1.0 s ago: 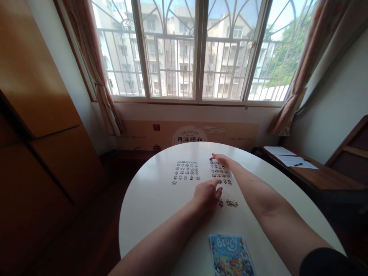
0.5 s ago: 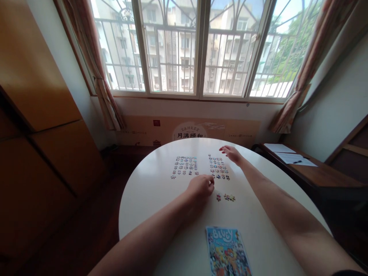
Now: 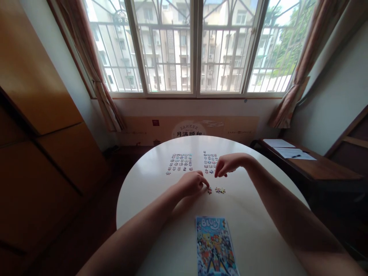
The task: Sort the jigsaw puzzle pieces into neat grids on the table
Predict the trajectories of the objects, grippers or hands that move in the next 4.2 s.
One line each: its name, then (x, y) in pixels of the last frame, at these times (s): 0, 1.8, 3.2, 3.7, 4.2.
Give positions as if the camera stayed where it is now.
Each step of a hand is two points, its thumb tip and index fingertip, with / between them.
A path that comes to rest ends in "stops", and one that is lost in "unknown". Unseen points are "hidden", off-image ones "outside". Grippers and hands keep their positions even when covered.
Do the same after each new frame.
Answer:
pinkish jigsaw piece: (209, 191) (229, 160) (209, 152) stops
right hand: (221, 178)/(216, 178) (230, 166)/(229, 166) (209, 152)/(208, 152) stops

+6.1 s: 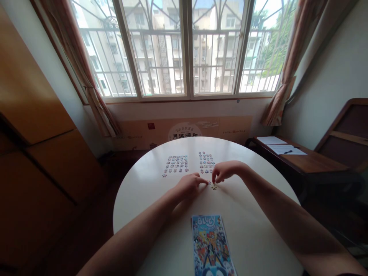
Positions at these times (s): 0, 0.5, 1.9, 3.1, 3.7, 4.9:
multicolored jigsaw piece: (209, 183) (210, 183) (224, 159) hidden (207, 152) (207, 152)
left hand: (199, 187)/(208, 184) (199, 186)/(209, 183) (200, 183)/(208, 181) (200, 184)/(205, 182) (201, 185)/(206, 183) (205, 191)/(213, 190)
right hand: (219, 184)/(214, 185) (218, 181)/(210, 183) (226, 159)/(224, 159) unknown

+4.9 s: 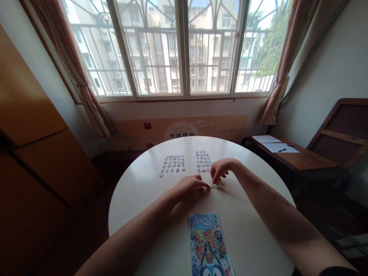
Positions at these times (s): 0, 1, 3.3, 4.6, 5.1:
yellow-green jigsaw piece: (213, 186) (226, 162) (211, 150) (208, 152) (208, 152)
right hand: (214, 185)/(216, 182) (226, 162)/(229, 164) (212, 151)/(211, 150) (220, 162)/(219, 160) (220, 162)/(219, 160)

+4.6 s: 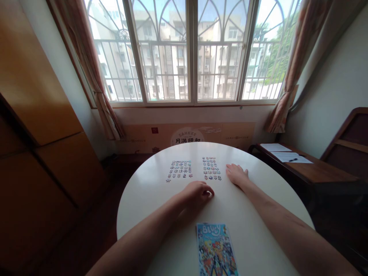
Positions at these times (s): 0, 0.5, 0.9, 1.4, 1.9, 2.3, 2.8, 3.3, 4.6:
light blue jigsaw piece: hidden hidden hidden hidden hidden hidden hidden (195, 165) (207, 191)
left hand: (208, 196)/(214, 196) (208, 195)/(215, 196) (210, 195)/(215, 196) (209, 194)/(215, 196) (198, 175)/(204, 175) (185, 158)/(186, 158) (187, 162)/(190, 163) (191, 165)/(195, 164) (204, 190)/(207, 193)

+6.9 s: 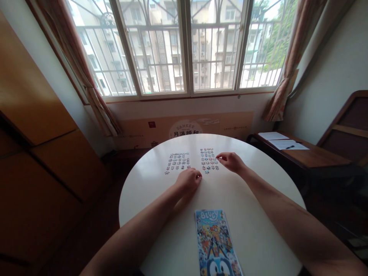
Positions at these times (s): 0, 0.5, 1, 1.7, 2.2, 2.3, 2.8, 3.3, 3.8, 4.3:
left hand: (200, 177)/(202, 179) (201, 177)/(203, 178) (200, 178)/(202, 179) (200, 178)/(202, 179) (201, 181)/(201, 181) (201, 182)/(201, 182) (157, 153)/(159, 153) (154, 163)/(153, 162) (155, 163)/(156, 162) (159, 161)/(160, 159)
right hand: (219, 159)/(217, 159) (228, 159)/(224, 156) (225, 159)/(223, 156) (225, 160)/(222, 158) stops

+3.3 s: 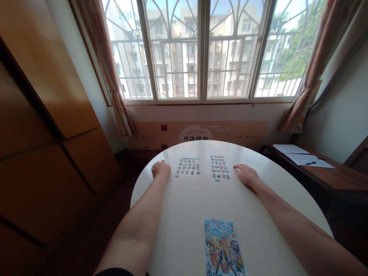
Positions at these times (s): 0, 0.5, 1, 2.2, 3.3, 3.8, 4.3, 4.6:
dark patterned jigsaw piece: hidden hidden hidden (186, 159) (187, 158) (213, 169) (218, 183) (218, 182)
left hand: (166, 164)/(165, 163) (167, 165)/(167, 163) (171, 163)/(172, 161) (186, 160)/(183, 159) (187, 158)/(185, 158) (212, 171)/(211, 171) (214, 182)/(217, 182) (214, 181)/(217, 180)
right hand: (236, 169)/(234, 167) (237, 170)/(234, 167) (237, 170)/(234, 167) (237, 168)/(234, 166) (237, 168)/(234, 166) (237, 168)/(235, 166) (228, 174)/(223, 174) (224, 179)/(220, 180)

